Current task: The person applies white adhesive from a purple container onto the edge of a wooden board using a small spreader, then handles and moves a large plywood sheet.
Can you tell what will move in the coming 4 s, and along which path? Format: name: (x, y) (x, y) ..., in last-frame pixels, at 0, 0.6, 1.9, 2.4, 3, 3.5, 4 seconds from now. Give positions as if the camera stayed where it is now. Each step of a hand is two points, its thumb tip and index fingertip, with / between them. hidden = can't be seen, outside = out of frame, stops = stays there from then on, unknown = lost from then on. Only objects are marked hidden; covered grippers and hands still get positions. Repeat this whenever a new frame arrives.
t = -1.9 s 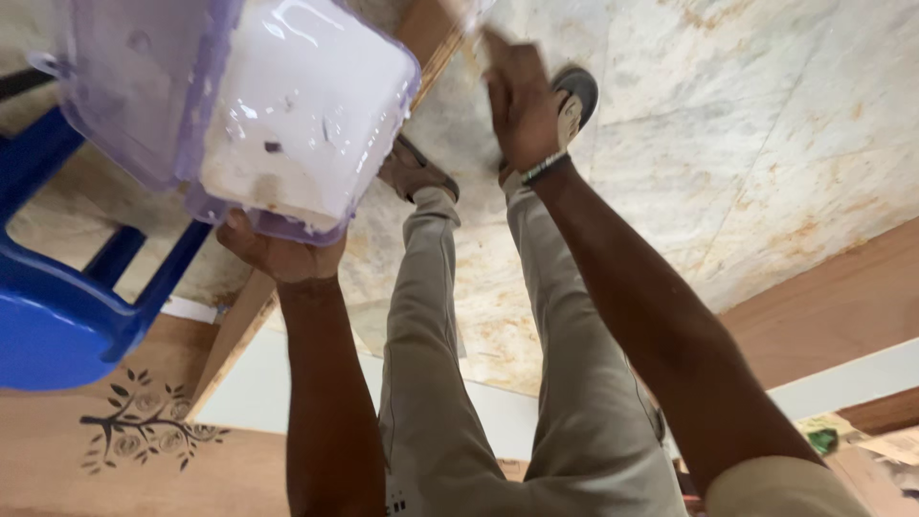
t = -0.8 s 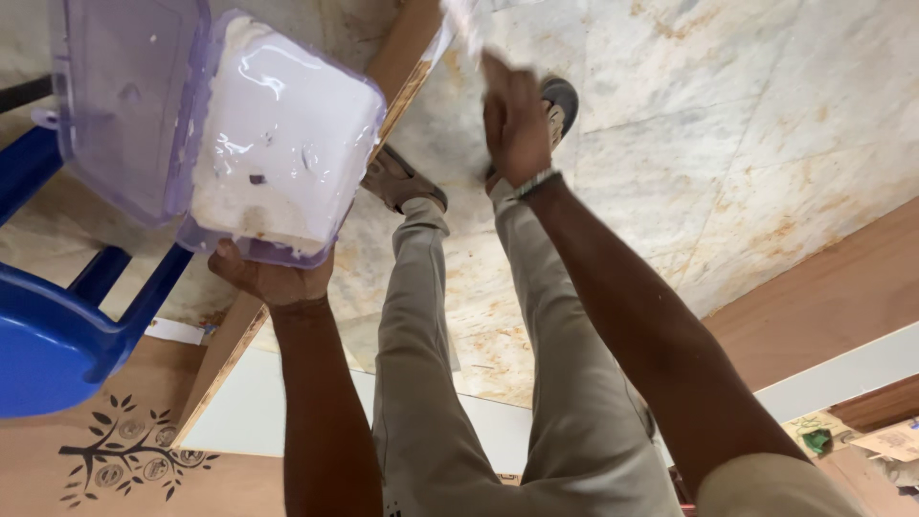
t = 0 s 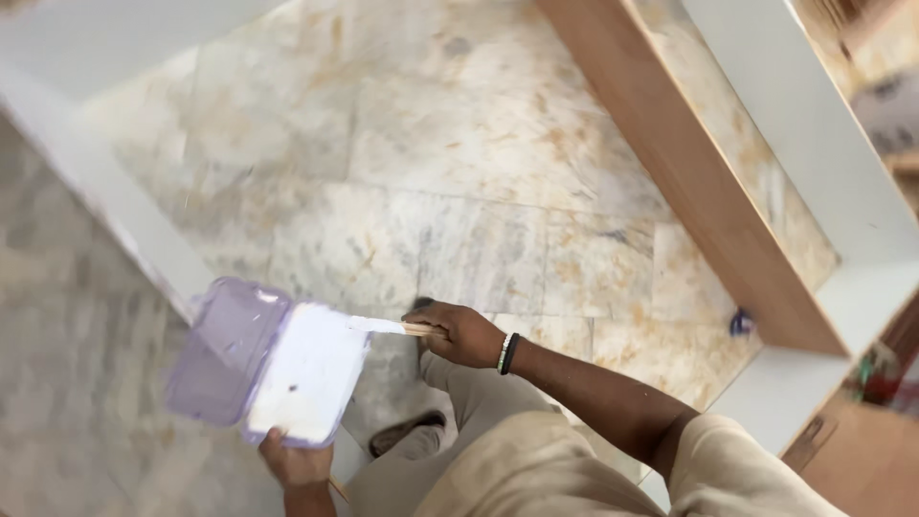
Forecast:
purple plastic glue container with hinged lid: (276, 362) (545, 186) (628, 37) (609, 62) (636, 37) (628, 18) (620, 30)
small flat wooden glue spreader: (395, 327) (613, 231) (664, 61) (633, 67) (655, 101) (663, 164) (670, 154)
left hand: (276, 430)/(273, 387) (513, 210)/(525, 195) (615, 19)/(605, 47) (591, 55)/(589, 67) (615, 25)/(622, 42) (609, 8)/(616, 23) (601, 19)/(607, 34)
right hand: (427, 338)/(406, 318) (639, 253)/(631, 242) (664, 70)/(669, 66) (638, 78)/(642, 74) (651, 107)/(647, 109) (664, 162)/(658, 164) (657, 159)/(665, 161)

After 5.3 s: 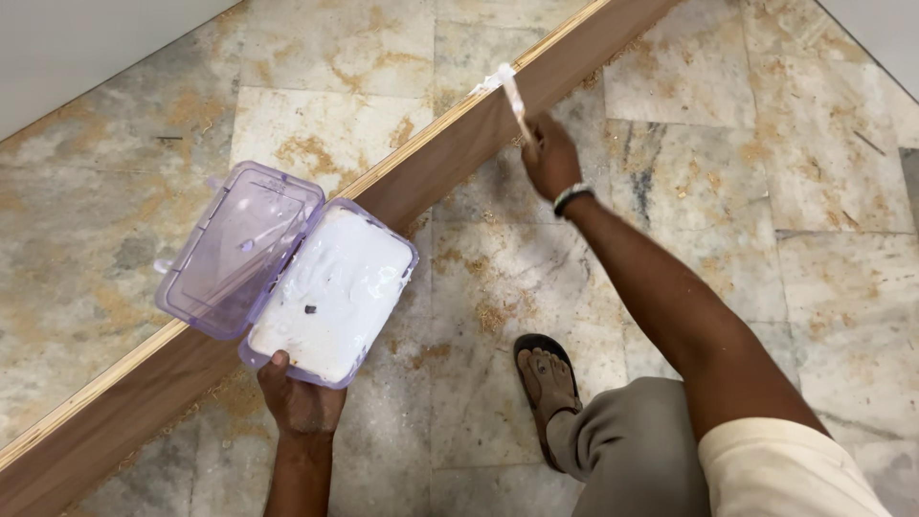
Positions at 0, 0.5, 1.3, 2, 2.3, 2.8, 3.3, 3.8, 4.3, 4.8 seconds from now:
purple plastic glue container with hinged lid: (293, 273) (295, 271) (301, 270) (283, 274) (283, 280) (283, 288) (278, 285) (297, 273) (285, 276) (268, 278)
small flat wooden glue spreader: (517, 108) (540, 74) (487, 137) (478, 128) (451, 134) (487, 112) (422, 203) (384, 258) (379, 283) (400, 245)
left hand: (281, 354)/(292, 295) (281, 350)/(292, 294) (287, 346)/(299, 291) (271, 357)/(288, 297) (270, 361)/(286, 301) (267, 370)/(281, 310) (264, 362)/(282, 308) (290, 351)/(304, 303) (272, 353)/(289, 298) (262, 354)/(275, 299)
right hand: (528, 140)/(527, 125) (562, 108)/(555, 89) (502, 171)/(499, 149) (498, 161)/(492, 143) (475, 157)/(470, 145) (495, 136)/(495, 117) (450, 220)/(442, 198) (432, 264)/(403, 252) (397, 298)/(381, 273) (420, 252)/(409, 259)

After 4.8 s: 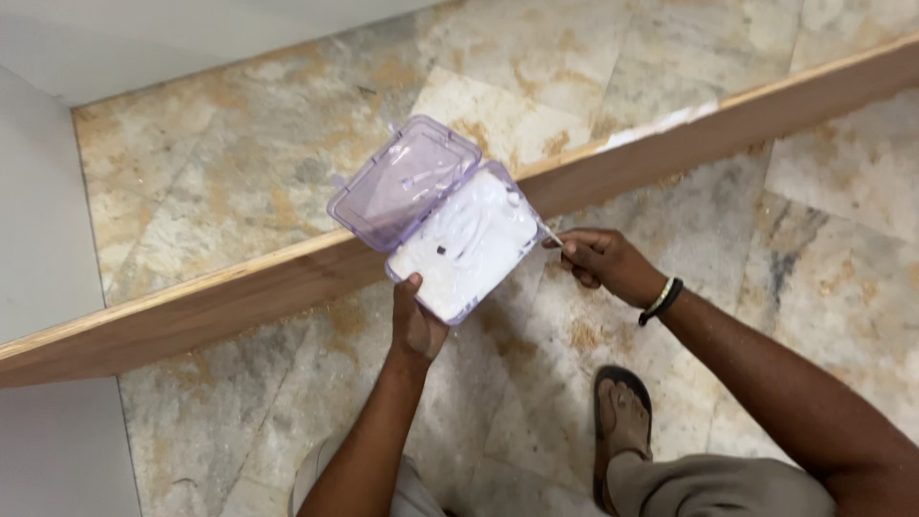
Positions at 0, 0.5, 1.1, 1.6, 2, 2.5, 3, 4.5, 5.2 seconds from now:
purple plastic glue container with hinged lid: (438, 218) (436, 216) (414, 218) (408, 216) (401, 222) (393, 223) (382, 221) (387, 202) (373, 210)
small flat wooden glue spreader: (549, 233) (657, 168) (597, 180) (569, 179) (569, 156) (605, 155) (581, 182) (527, 199) (505, 195)
left hand: (416, 277)/(430, 240) (412, 277)/(423, 236) (391, 281)/(405, 238) (384, 282)/(397, 236) (378, 287)/(391, 240) (368, 289)/(381, 243) (359, 293)/(373, 245) (365, 277)/(379, 227) (347, 280)/(362, 230)
right hand: (568, 244)/(549, 249) (670, 188)/(649, 187) (609, 215)/(610, 186) (596, 213)/(586, 191) (575, 195)/(575, 169) (616, 181)/(617, 156) (595, 196)/(588, 179) (522, 248)/(530, 220) (502, 237)/(508, 212)

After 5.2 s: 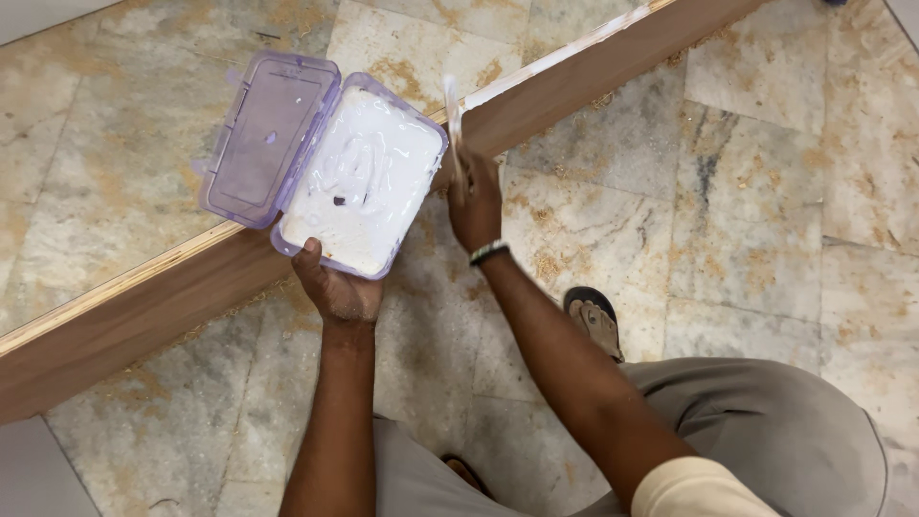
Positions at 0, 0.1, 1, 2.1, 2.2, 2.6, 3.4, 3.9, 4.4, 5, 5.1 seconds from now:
purple plastic glue container with hinged lid: (323, 161) (311, 163) (286, 175) (211, 387) (201, 397) (194, 364) (104, 306) (112, 297) (89, 298) (73, 323) (68, 329)
small flat wooden glue spreader: (455, 129) (449, 164) (479, 128) (388, 140) (376, 175) (419, 138) (381, 167) (406, 155) (294, 228) (285, 199) (276, 248)
left hand: (313, 242)/(313, 188) (305, 248)/(306, 190) (279, 257)/(285, 198) (229, 502)/(215, 392) (227, 511)/(213, 400) (213, 494)/(205, 385) (112, 421)/(124, 336) (111, 405)/(134, 329) (85, 402)/(115, 314) (67, 437)/(90, 347) (65, 441)/(84, 351)
right hand: (460, 175)/(461, 147) (457, 198)/(457, 173) (482, 157)/(480, 134) (390, 191)/(394, 156) (383, 222)/(386, 189) (434, 168)/(435, 141) (387, 199)/(389, 165) (407, 200)/(418, 168) (317, 273)/(311, 239) (302, 253)/(300, 217) (294, 295)/(290, 261)

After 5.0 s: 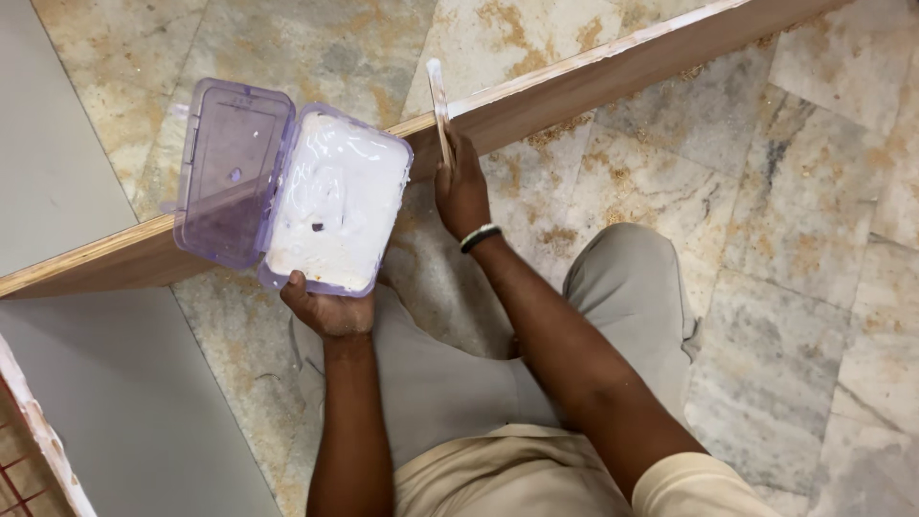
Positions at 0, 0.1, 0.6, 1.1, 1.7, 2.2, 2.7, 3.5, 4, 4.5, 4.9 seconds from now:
purple plastic glue container with hinged lid: (294, 188) (290, 193) (257, 210) (227, 230) (203, 259) (130, 284) (91, 238) (162, 112) (176, 101) (201, 87) (204, 88)
small flat wooden glue spreader: (439, 115) (423, 159) (423, 122) (454, 119) (394, 158) (360, 148) (379, 169) (442, 96) (417, 124) (400, 173) (377, 168)
left hand: (297, 276)/(292, 214) (295, 279)/(287, 217) (268, 295)/(259, 231) (245, 318)/(232, 261) (237, 350)/(219, 282) (181, 385)/(133, 320) (105, 350)/(95, 271) (147, 213)/(181, 160) (156, 202)/(187, 148) (158, 184)/(198, 123) (162, 183)/(204, 123)
right hand: (444, 167)/(449, 134) (430, 204)/(432, 172) (426, 163)/(434, 130) (451, 163)/(460, 132) (406, 208)/(409, 178) (370, 190)/(370, 153) (393, 218)/(391, 180) (462, 72)/(477, 72) (450, 115)/(469, 129) (412, 222)/(410, 221) (381, 217)/(385, 180)

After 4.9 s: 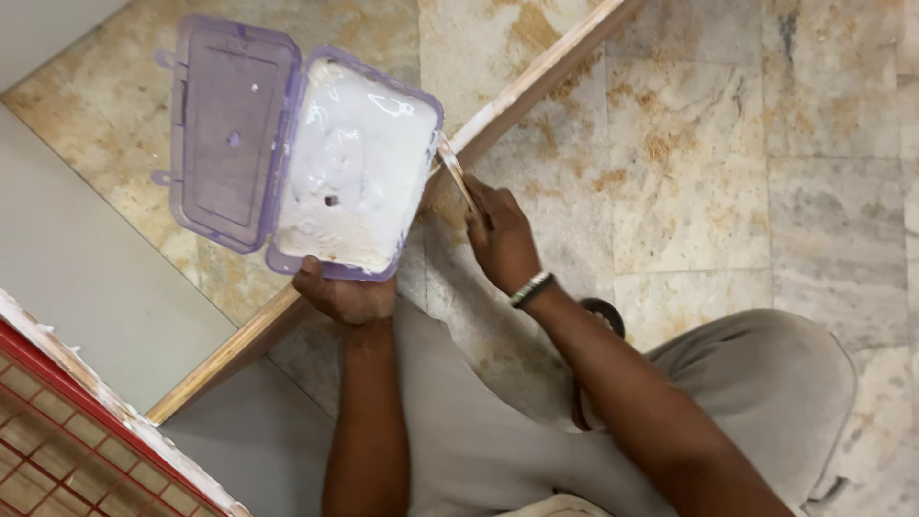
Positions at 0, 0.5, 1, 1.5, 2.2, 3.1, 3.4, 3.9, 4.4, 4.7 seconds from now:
purple plastic glue container with hinged lid: (304, 152) (233, 262) (220, 366) (309, 282) (318, 300) (308, 300) (296, 303) (273, 349) (279, 343) (252, 336)
small flat wooden glue spreader: (457, 175) (530, 109) (423, 199) (452, 247) (438, 287) (437, 270) (453, 204) (457, 177) (420, 204) (401, 223)
left hand: (306, 260)/(304, 187) (263, 365)/(240, 284) (285, 463)/(235, 385) (353, 376)/(327, 317) (362, 388)/(346, 322) (351, 395)/(308, 317) (333, 400)/(289, 328) (304, 433)/(272, 368) (315, 416)/(300, 368) (294, 410)/(272, 354)
right hand: (474, 222)/(468, 185) (530, 154)/(534, 116) (439, 232)/(430, 219) (504, 239)/(463, 230) (481, 282)/(458, 275) (473, 287)/(448, 261) (480, 226)/(456, 214) (478, 213)/(465, 187) (436, 239)/(434, 206) (424, 253)/(416, 227)

